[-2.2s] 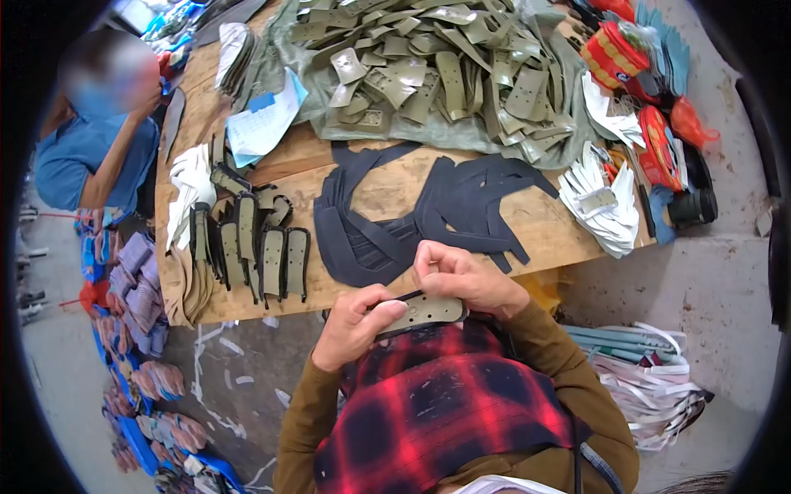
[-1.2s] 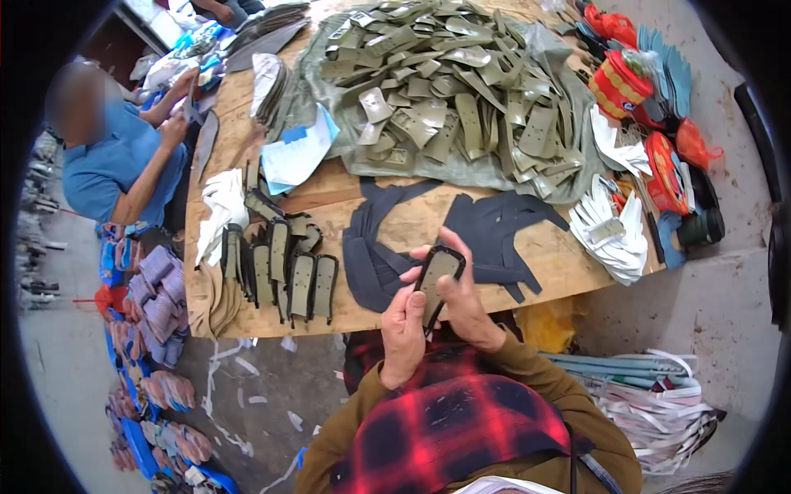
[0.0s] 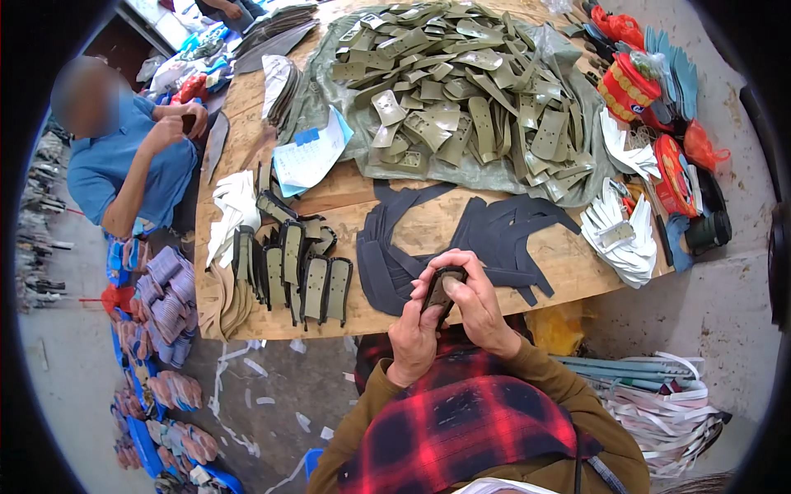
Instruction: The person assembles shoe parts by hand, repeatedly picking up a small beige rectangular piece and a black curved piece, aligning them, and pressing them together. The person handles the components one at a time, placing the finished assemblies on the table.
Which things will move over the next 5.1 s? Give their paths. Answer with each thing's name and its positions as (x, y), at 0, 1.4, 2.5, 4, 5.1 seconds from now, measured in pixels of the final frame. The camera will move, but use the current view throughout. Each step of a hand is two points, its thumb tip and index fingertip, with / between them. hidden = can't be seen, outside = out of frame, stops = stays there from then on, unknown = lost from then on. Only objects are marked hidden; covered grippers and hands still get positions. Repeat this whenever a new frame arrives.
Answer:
olive perforated piece with black edging: (441, 291) (447, 314) (241, 249) stops
olive perforated piece with white edging: (615, 235) (615, 235) (620, 231) (506, 304) hidden
left hand: (433, 305)/(428, 290) (442, 310)/(464, 323) (280, 266)/(255, 247) (505, 314)/(513, 319) (419, 308)/(412, 300)
right hand: (452, 279)/(434, 269) (445, 273)/(451, 290) (614, 229)/(633, 233) (535, 273)/(513, 292) (448, 291)/(452, 280)

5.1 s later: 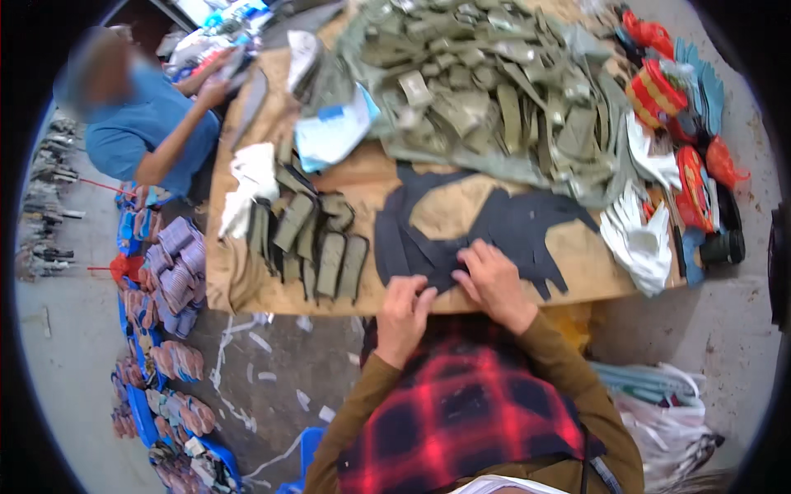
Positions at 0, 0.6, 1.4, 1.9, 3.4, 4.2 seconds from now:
black curved fabric strip: (442, 259) (453, 220) (504, 204) (426, 233) (427, 259) (429, 268)
olive perforated rectangular piece: hidden hidden hidden hidden (480, 346) (478, 267)
left hand: (431, 294)/(425, 285) (434, 288)/(425, 277) (450, 262)/(434, 241) (430, 259)/(436, 262) (398, 248)/(426, 227) (422, 266)/(448, 248)
right hand: (461, 278)/(467, 267) (468, 242)/(472, 239) (521, 207)/(520, 208) (452, 256)/(455, 252) (484, 350)/(475, 343) (472, 283)/(478, 258)

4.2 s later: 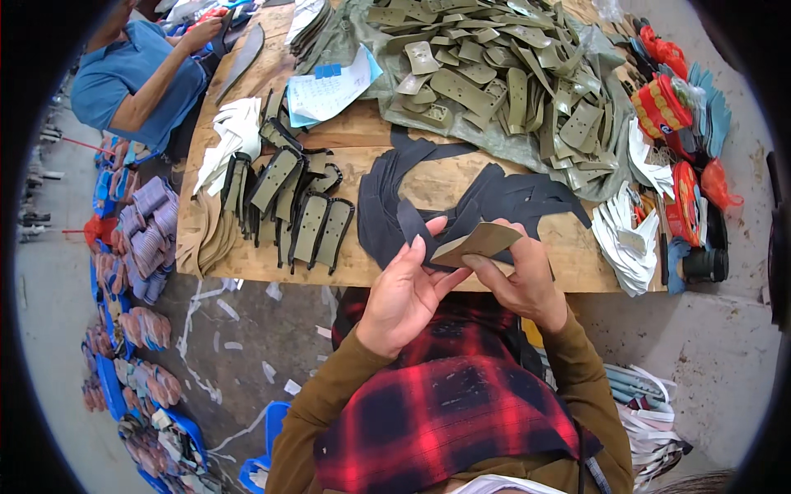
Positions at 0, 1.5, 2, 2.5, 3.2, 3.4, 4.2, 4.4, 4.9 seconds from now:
black curved fabric strip: (421, 241) (439, 248) (455, 260) (446, 262) (426, 262) (433, 278) (434, 261) (438, 234) (447, 251)
olive perforated rectangular piece: (477, 245) (470, 290) (459, 282) (468, 278) (457, 285) (454, 283) (452, 259) (431, 286) (427, 292)
left hand: (414, 237)/(443, 221) (431, 264)/(422, 271) (431, 281)/(442, 263) (430, 262)/(455, 264) (462, 247)/(457, 263) (448, 226)/(458, 247) (433, 265)/(445, 230) (424, 279)/(427, 259) (417, 288)/(416, 276)
right hand: (468, 261)/(478, 235) (480, 294)/(484, 285) (467, 293)/(474, 282) (466, 295)/(471, 266) (444, 306)/(449, 274) (452, 302)/(450, 270) (458, 276)/(464, 236) (469, 259)/(454, 237) (452, 258)/(454, 271)

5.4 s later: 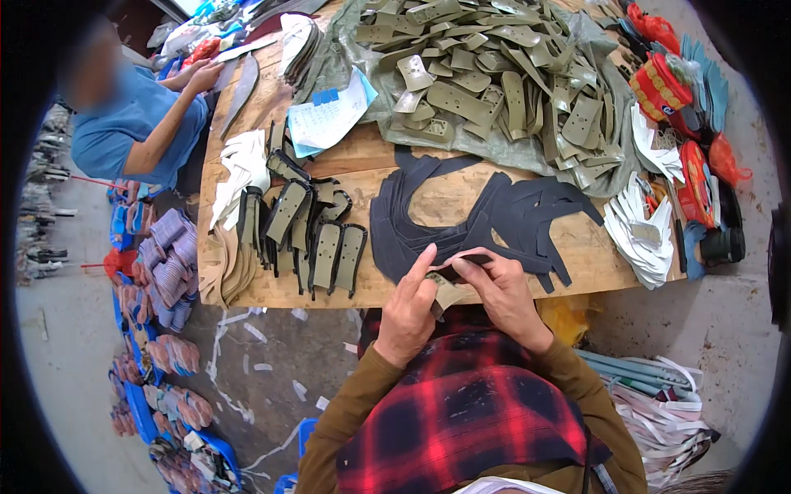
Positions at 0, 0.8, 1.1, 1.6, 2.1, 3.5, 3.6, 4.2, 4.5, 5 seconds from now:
black curved fabric strip: (455, 266) (454, 269) (440, 270) (442, 284) (440, 283) (447, 242) (460, 244) (462, 260) (463, 256) (452, 299)
olive perforated rectangular piece: (450, 291) (451, 268) (457, 283) (458, 305) (456, 302) (446, 268) (463, 272) (457, 279) (462, 277) (469, 310)
left hand: (432, 293)/(431, 285) (441, 281)/(438, 266) (463, 292)/(462, 267) (462, 312)/(469, 293) (461, 307)/(466, 293) (411, 226)/(419, 244) (433, 245)/(434, 241) (440, 251)/(443, 263) (444, 252)/(445, 264) (450, 319)/(450, 323)
right hand: (461, 261)/(451, 261) (545, 232)/(512, 228) (473, 267)/(470, 279) (482, 259)/(479, 274) (478, 257)/(475, 284) (453, 267)/(468, 278) (469, 268)/(476, 281) (468, 264)/(461, 249) (478, 257)/(478, 250) (455, 297)/(463, 287)

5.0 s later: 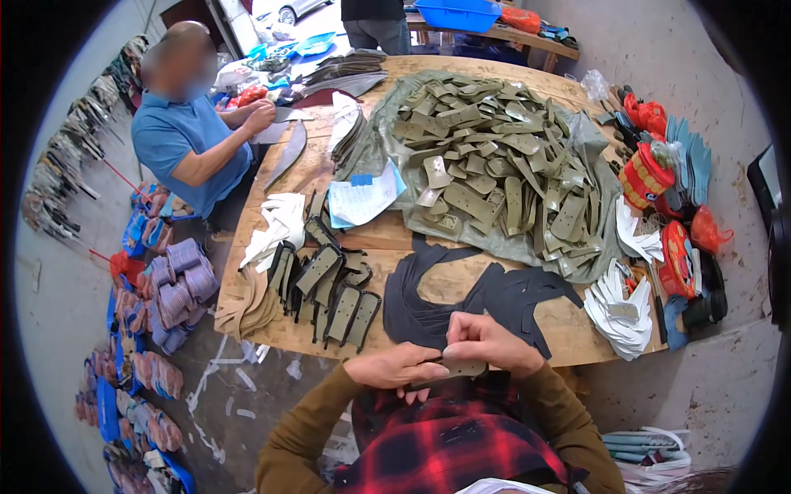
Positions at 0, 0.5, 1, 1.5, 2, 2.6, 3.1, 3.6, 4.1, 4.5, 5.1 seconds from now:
black curved fabric strip: (445, 357) (455, 332) (458, 307) (455, 306) (446, 325) (443, 324) (445, 321) (432, 328) (285, 254) stops
olive perforated rectangular piece: (459, 367) (464, 345) (451, 333) (447, 332) (451, 341) (444, 347) (449, 344) (438, 349) (290, 257) stops
black curved fabric strip: hidden hidden hidden hidden hidden hidden hidden hidden (445, 328) (441, 310) (449, 304)
left hand: (442, 373)/(441, 379) (457, 347)/(459, 358) (445, 337)/(453, 333) (437, 330)/(449, 334) (448, 345)/(438, 352) (417, 329)/(458, 356) (446, 349)/(459, 355) (441, 356)/(446, 358) (344, 302)/(334, 287) (426, 365)/(418, 345) (444, 356)/(436, 335)
right hand: (448, 353)/(455, 347) (476, 302)/(461, 316) (472, 300)/(444, 294) (471, 312)/(445, 293) (466, 311)/(452, 318) (459, 317)/(455, 311) (450, 331)/(446, 317) (444, 346)/(444, 311) (449, 342)/(451, 331) (456, 320)/(460, 313) (462, 314)/(463, 311)

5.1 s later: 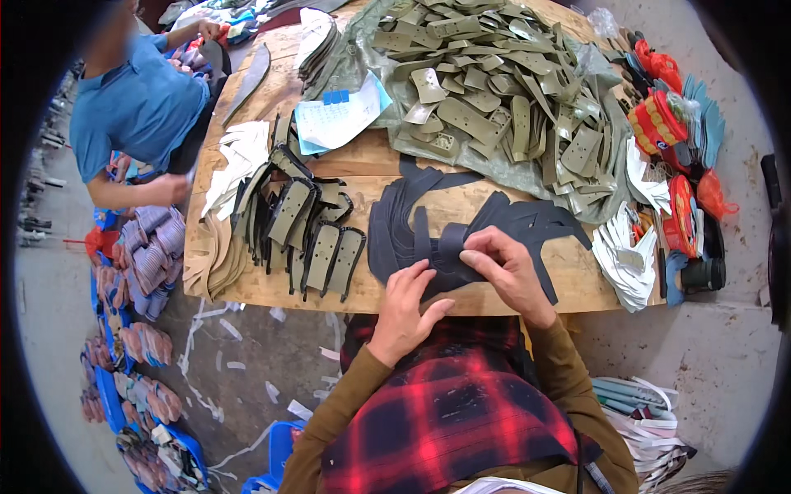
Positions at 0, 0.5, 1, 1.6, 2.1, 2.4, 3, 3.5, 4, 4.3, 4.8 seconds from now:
black curved fabric strip: (450, 242) (424, 255) (436, 244) (365, 266) (406, 264) (415, 271) (422, 271) (424, 269) (425, 266) (430, 282) (445, 264)
olive perforated rectangular piece: hidden hidden hidden (467, 131) (505, 304) (486, 340) (483, 277) (474, 280) (470, 289) (462, 311) (453, 303)
left hand: (444, 302)/(434, 278) (429, 288)/(442, 260) (428, 294)/(436, 285) (371, 272)/(381, 254) (384, 255)/(411, 239) (393, 258)/(422, 241) (418, 273)/(446, 257) unknown
right hand: (467, 255)/(468, 251) (443, 276)/(439, 267) (451, 256)/(447, 252) (477, 140)/(486, 134) (531, 281)/(528, 276) (488, 334)/(482, 333) (472, 297)/(473, 273) (466, 297)/(468, 274) (462, 303)/(463, 277) (473, 312)/(468, 292) (465, 310)/(465, 293)

